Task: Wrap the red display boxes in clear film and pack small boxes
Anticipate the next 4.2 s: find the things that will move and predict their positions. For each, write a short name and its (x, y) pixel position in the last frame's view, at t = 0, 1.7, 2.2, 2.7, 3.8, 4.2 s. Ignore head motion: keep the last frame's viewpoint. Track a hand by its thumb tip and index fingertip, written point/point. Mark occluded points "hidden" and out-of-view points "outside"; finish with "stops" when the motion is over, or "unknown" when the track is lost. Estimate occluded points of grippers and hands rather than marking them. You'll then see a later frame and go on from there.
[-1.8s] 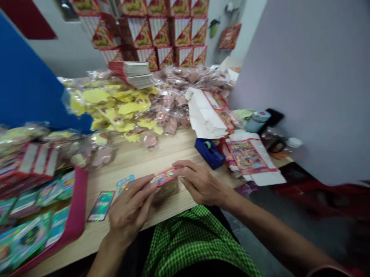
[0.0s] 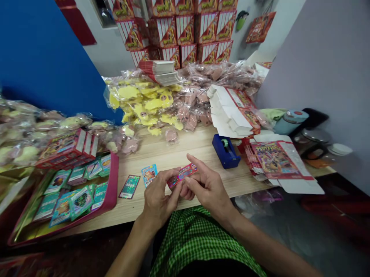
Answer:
small red printed box: (183, 177) (52, 145) (68, 141) stops
small red printed box: (276, 161) hidden (202, 179) (201, 188) (194, 229) (195, 238)
left hand: (180, 181)/(180, 174) (46, 151)/(34, 158) (206, 213)/(192, 169) (190, 188)/(196, 174) (173, 202)/(175, 200) (175, 200)/(176, 196)

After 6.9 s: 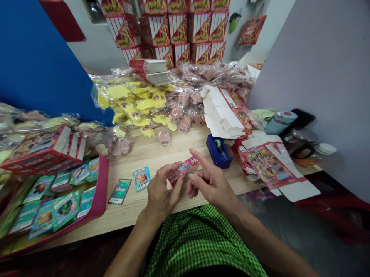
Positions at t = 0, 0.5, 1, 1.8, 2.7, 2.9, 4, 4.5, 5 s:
small red printed box: (184, 170) (185, 168) (184, 170) (184, 165) (176, 189) (166, 177) (172, 177) stops
left hand: (180, 175)/(178, 167) (180, 174)/(185, 168) (180, 174)/(181, 169) (190, 167)/(190, 160) (144, 185)/(143, 175) (141, 179)/(144, 167) unknown
right hand: (188, 177)/(189, 150) (191, 179)/(196, 150) (185, 173)/(188, 150) (185, 172)/(192, 150) (186, 183)/(177, 172) (169, 179)/(161, 167) (159, 114)/(156, 112) (139, 113)/(140, 108) (161, 111)/(160, 113)

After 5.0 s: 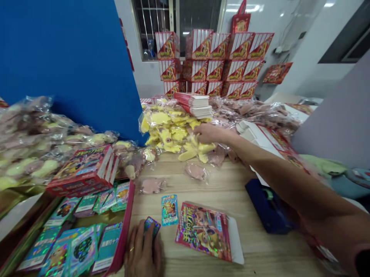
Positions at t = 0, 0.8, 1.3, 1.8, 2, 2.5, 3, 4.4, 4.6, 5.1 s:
small red printed box: (205, 231) (205, 231) (205, 231) (205, 231) hidden hidden hidden (219, 238) (220, 257) outside
bagged pink toy: (196, 171) (196, 171) (197, 171) (181, 161) (179, 159) (176, 156) (176, 156) hidden hidden hidden
bagged yellow toy: (203, 146) (237, 177) (244, 218) hidden hidden hidden hidden (246, 204) (240, 234) (251, 255)
bagged yellow toy: (191, 152) (218, 169) (231, 201) stops
bunch of bagged pink and cream toys: hidden hidden hidden hidden (20, 109) outside outside (169, 163) stops
right hand: (200, 143)/(197, 144) (225, 167)/(224, 166) (199, 177)/(190, 174) (179, 171)/(173, 169) (174, 181)/(168, 177) (175, 182)/(167, 176) (177, 181)/(168, 176) (272, 218)/(258, 212) (291, 254)/(265, 242) outside/(264, 272)

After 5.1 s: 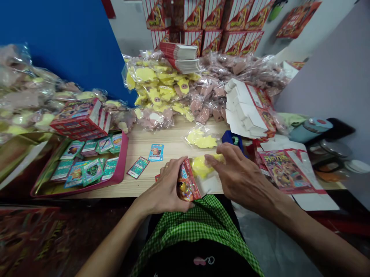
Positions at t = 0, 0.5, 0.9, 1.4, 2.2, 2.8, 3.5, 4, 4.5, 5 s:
small red printed box: (186, 182) (190, 177) (193, 176) (187, 180) (187, 180) (187, 180) (198, 159) (188, 158) (189, 164) (187, 165)
blue picture card: (156, 152) (156, 152) (156, 152) (156, 152) (158, 152) (160, 137) (212, 137) (191, 154) (191, 159) hidden
green card with dark border: (138, 167) (138, 167) (138, 167) (138, 167) (140, 160) (142, 154) (137, 169) stops
left hand: (191, 205)/(190, 159) (193, 191)/(189, 154) (195, 189)/(190, 154) (169, 163)/(158, 152) (140, 170)/(143, 164) (139, 154)/(140, 156) (202, 172)/(186, 141) (198, 166)/(171, 147) (173, 161)/(176, 158) (181, 167)/(176, 156)
right hand: (223, 173)/(205, 167) (217, 163)/(211, 153) (215, 162)/(211, 163) (176, 156)/(174, 152) (165, 160)/(160, 161) (169, 139)/(164, 139) (224, 133)/(219, 131) (208, 160)/(203, 149) (208, 159)/(203, 148) (205, 166)/(198, 162)

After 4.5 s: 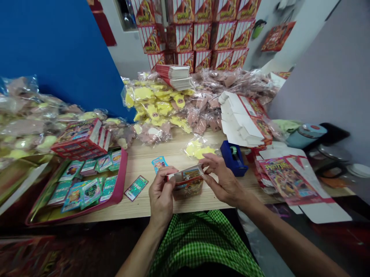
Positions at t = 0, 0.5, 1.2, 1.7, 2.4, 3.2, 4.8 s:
small red printed box: (187, 181) (186, 182) (192, 182) (210, 173) (207, 171) (207, 178) (208, 177)
strip of clear tape: hidden hidden hidden (238, 158) (239, 170) (209, 174) (211, 174)
left hand: (172, 177)/(175, 175) (180, 184)/(174, 173) (183, 191)/(188, 186) (200, 179)/(207, 171) (200, 180)/(207, 173) (202, 184)/(204, 173) (206, 184)/(212, 178)
right hand: (207, 173)/(201, 163) (204, 181)/(197, 177) (211, 187)/(200, 189) (238, 162)/(238, 165) (238, 175)/(240, 182) (207, 180)/(206, 158) (210, 180)/(215, 161)

